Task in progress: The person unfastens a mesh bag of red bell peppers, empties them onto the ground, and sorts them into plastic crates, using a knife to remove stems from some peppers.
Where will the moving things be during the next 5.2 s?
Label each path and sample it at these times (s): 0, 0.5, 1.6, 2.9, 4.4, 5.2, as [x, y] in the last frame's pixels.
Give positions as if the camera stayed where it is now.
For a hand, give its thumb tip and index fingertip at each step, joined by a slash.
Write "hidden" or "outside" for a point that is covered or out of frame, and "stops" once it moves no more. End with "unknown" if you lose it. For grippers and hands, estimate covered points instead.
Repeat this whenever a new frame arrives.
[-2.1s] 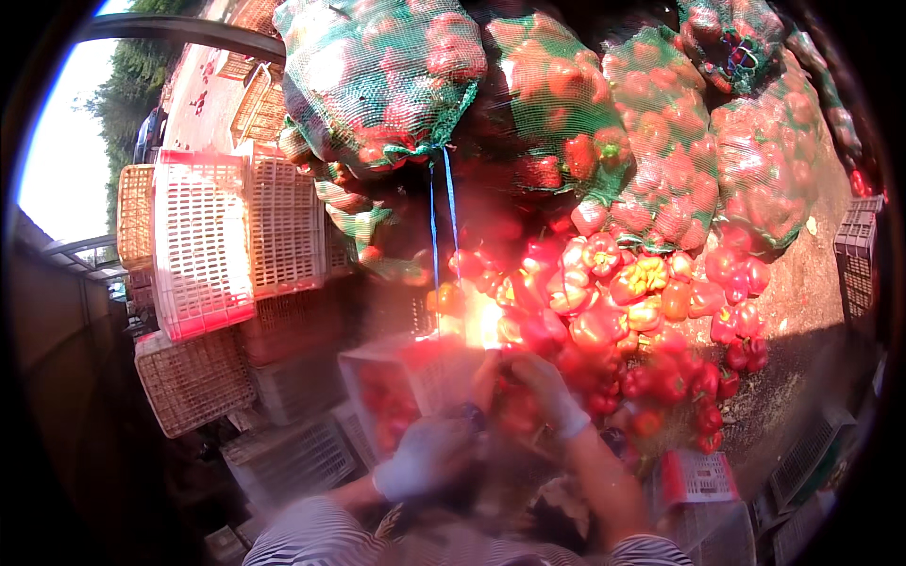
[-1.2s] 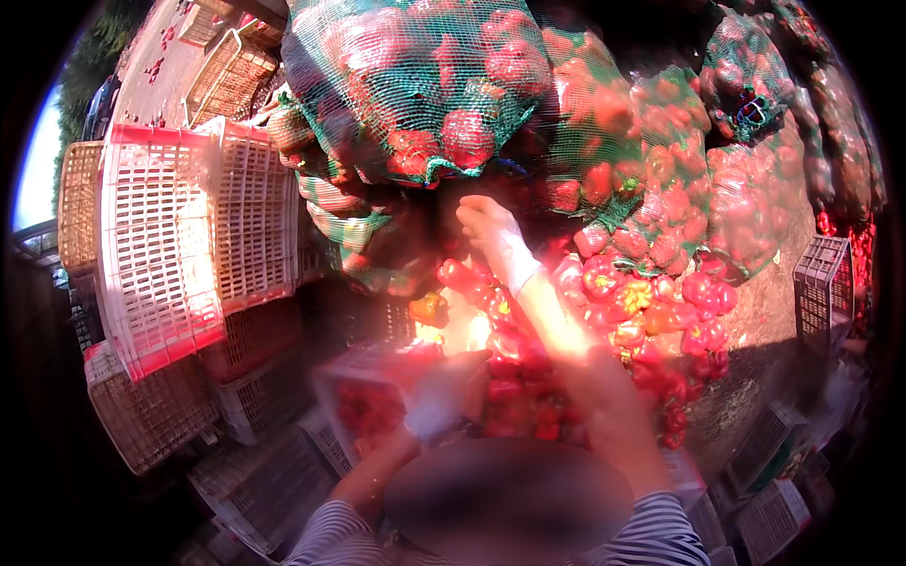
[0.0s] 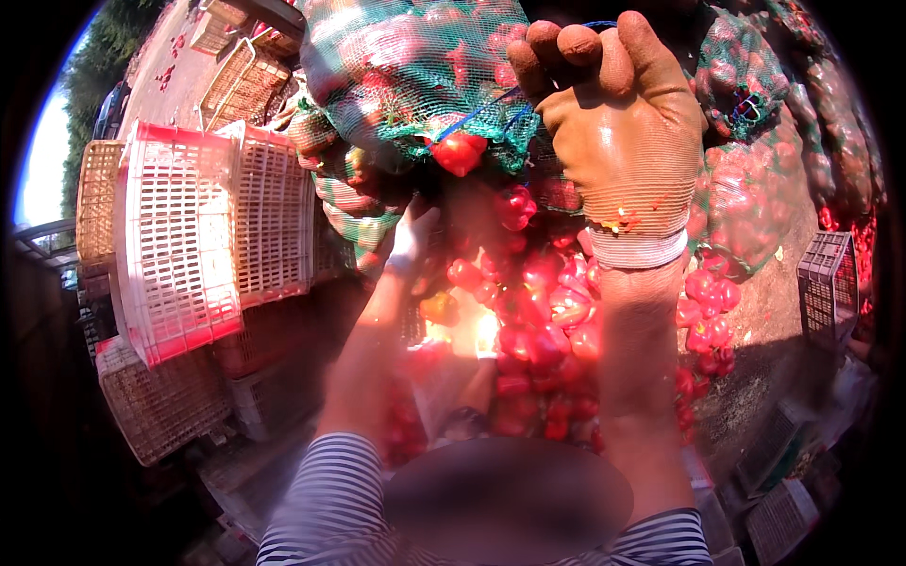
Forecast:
blue drawstring: [484, 109] [438, 77] [465, 279] [455, 289] [374, 309] [435, 286]
cleaver with wooden handle: hidden hidden [676, 458] [645, 432] [372, 401] [520, 216]
left hand: [435, 208]/[425, 195] [444, 180]/[432, 172] [508, 447]/[501, 451] [492, 412]/[496, 419] [397, 438]/[409, 442] [506, 512]/[503, 505]
right hand: [651, 37]/[629, 84] outside/[591, 15] [564, 325]/[559, 319] [641, 442]/[649, 444] [405, 408]/[418, 402] [523, 269]/[514, 281]

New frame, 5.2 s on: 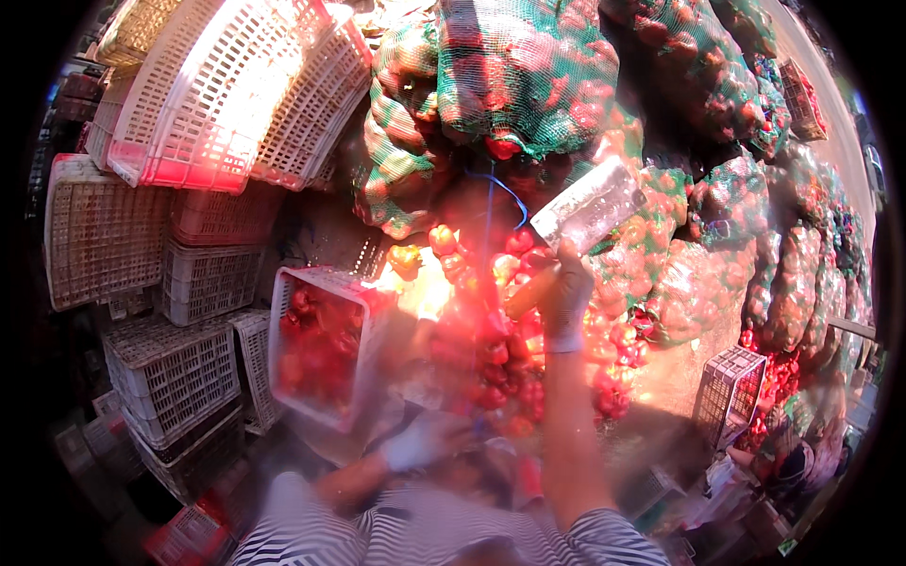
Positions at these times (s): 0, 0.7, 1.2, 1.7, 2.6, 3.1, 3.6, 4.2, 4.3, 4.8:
blue drawstring: [490, 226] [501, 217] [481, 299] [401, 284] [246, 251] hidden hidden [322, 243] stops
cleaver with wooden handle: [585, 209] [547, 363] [569, 498] [603, 542] [526, 363] [529, 391] [544, 433] [541, 395] [546, 393] [552, 379]
left hand: [469, 440]/[462, 435] [455, 498]/[452, 491] [474, 517]/[472, 510] [571, 522]/[572, 520] [193, 265]/[194, 277] [166, 294]/[142, 289] [360, 337]/[356, 334] [404, 319]/[393, 305] [409, 312]/[398, 293] [405, 270]/[406, 236]
right hand: [565, 243]/[547, 249] [539, 366]/[529, 384] [588, 509]/[580, 516] [606, 561]/[591, 554] [527, 401]/[526, 406] [521, 427]/[518, 431] [537, 452]/[529, 453] [540, 410]/[529, 415] [543, 407]/[533, 411] [551, 397]/[541, 402]

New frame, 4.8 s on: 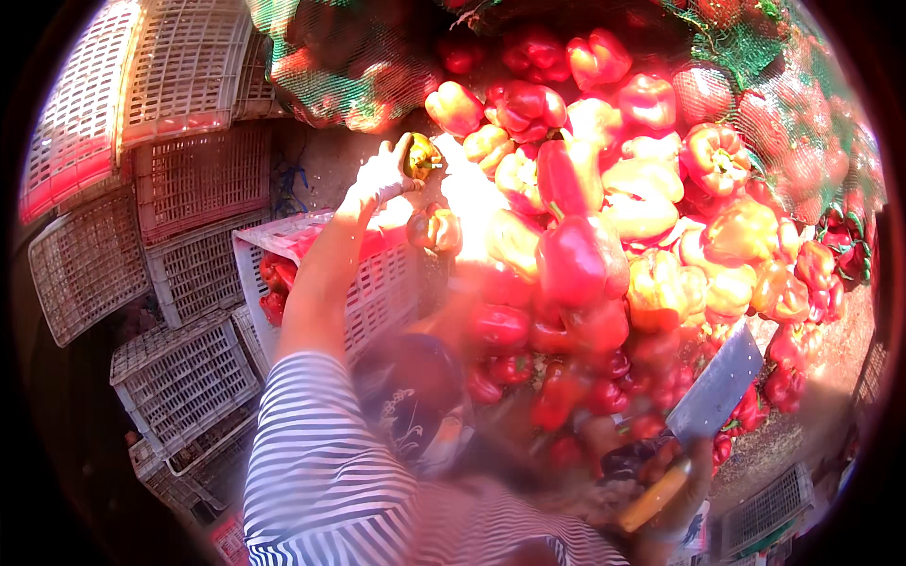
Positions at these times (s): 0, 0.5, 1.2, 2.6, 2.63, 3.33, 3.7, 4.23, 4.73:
cleaver with wooden handle: [715, 385] [710, 428] [678, 339] stops
yellow-green bell pepper: [418, 156] [444, 144] [633, 479] [662, 497] [660, 495] [654, 534] outside [622, 556] outside
left hand: [417, 189]/[406, 136] [425, 148]/[453, 125] [623, 491]/[668, 455] [606, 497]/[648, 468] [607, 492]/[648, 467] [624, 508]/[664, 500] [657, 522]/[683, 520] [630, 542]/[665, 535] [631, 539]/[669, 506]
right hand: [708, 440]/[685, 448] [671, 494]/[655, 471] [631, 516]/[719, 461] [695, 507]/[696, 489] [697, 503]/[693, 487] [696, 540]/[708, 538] outside outside outside

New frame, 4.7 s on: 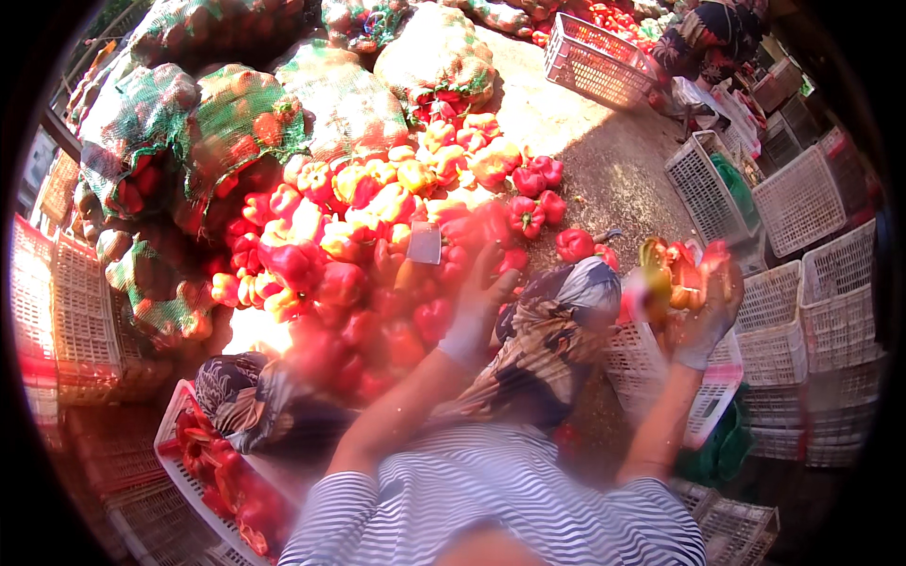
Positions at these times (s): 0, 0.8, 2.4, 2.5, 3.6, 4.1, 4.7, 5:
pepper stem and core: hidden hidden hidden hidden [330, 272] [396, 255] hidden hidden
left hand: [514, 276]/[493, 243] [379, 289]/[376, 279] [334, 180]/[354, 160] [407, 154]/[431, 146] [336, 256]/[342, 255] [415, 220]/[430, 256] [630, 132]/[629, 144] [669, 119]/[665, 144]
right hand: [711, 275]/[728, 260] [468, 237]/[473, 231] [373, 205]/[365, 195] [406, 210]/[403, 200] [389, 283]/[389, 277] [574, 271]/[582, 268] [611, 439]/[606, 447] [626, 423]/[614, 432]

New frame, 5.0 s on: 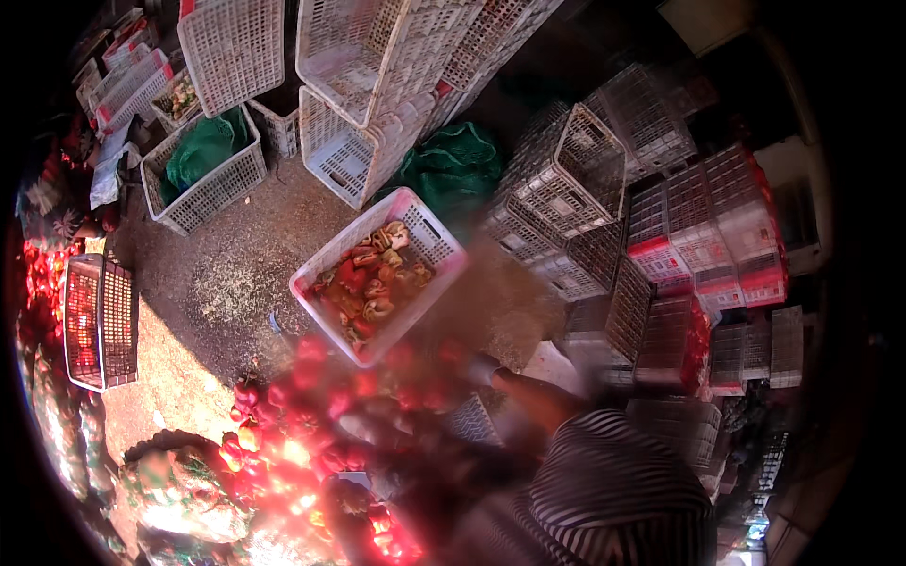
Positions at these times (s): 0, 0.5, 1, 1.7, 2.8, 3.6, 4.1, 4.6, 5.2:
dirty white plastic crate: [569, 173] [569, 173] [569, 173] [554, 189] [169, 344] [199, 344] [199, 344] [194, 350] [197, 339]
pepper stem and core: hidden hidden hidden hidden hidden hidden [182, 289] [204, 336] [204, 336]
left hand: [336, 491]/[337, 477] [308, 437]/[313, 428] [358, 393]/[350, 379] [405, 367]/[396, 366] [418, 520]/[398, 521] [303, 429]/[274, 420] [332, 517]/[320, 519] [384, 482]/[373, 483] [384, 477]/[373, 478]
right hand: [452, 369]/[455, 365] [485, 371]/[488, 367] [557, 240]/[570, 216] [570, 204]/[577, 199] [196, 327]/[183, 317] [291, 412]/[298, 422] [163, 356]/[152, 324] [218, 384]/[205, 368] [211, 383]/[204, 367]

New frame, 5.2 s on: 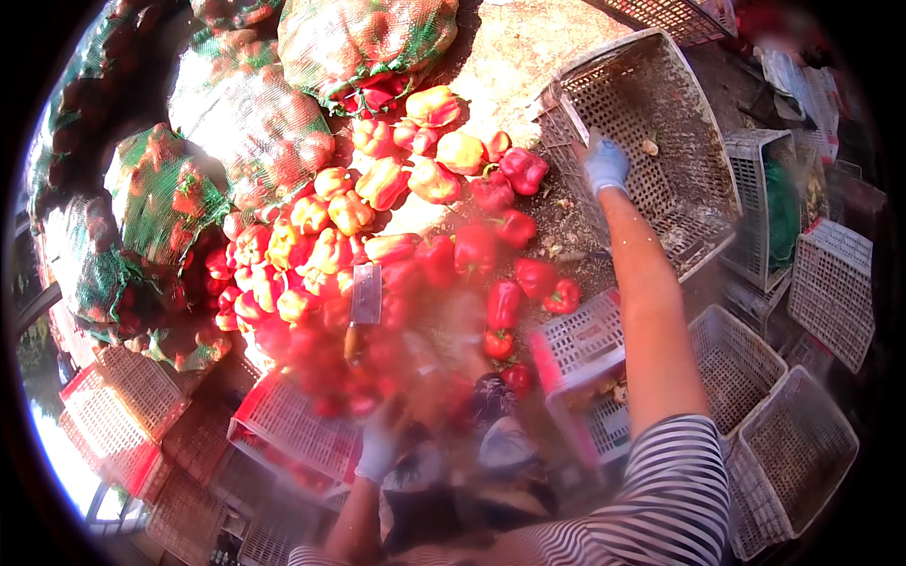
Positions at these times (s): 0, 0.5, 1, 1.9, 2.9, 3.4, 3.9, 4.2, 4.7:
orange-red bell pepper: hidden hidden hidden [273, 365] [293, 393] [317, 432] [331, 446] [337, 427] [358, 399]
dirty white plastic crate: [644, 156] [617, 176] [624, 170] [623, 170] [581, 266] stops
left hand: [408, 418]/[401, 392] [451, 416]/[444, 390] [445, 417]/[440, 392] [277, 366]/[263, 371] [298, 406]/[290, 387] [322, 439]/[307, 412] [341, 453]/[315, 434] [339, 439]/[318, 421] [357, 420]/[336, 404]
right hand: [575, 141]/[595, 138] [555, 195]/[573, 184] [571, 187]/[592, 166] [608, 158]/[640, 146] [295, 424]/[266, 379] [329, 450]/[311, 419] [332, 458]/[320, 433] [331, 429]/[324, 410] [361, 377]/[354, 364]

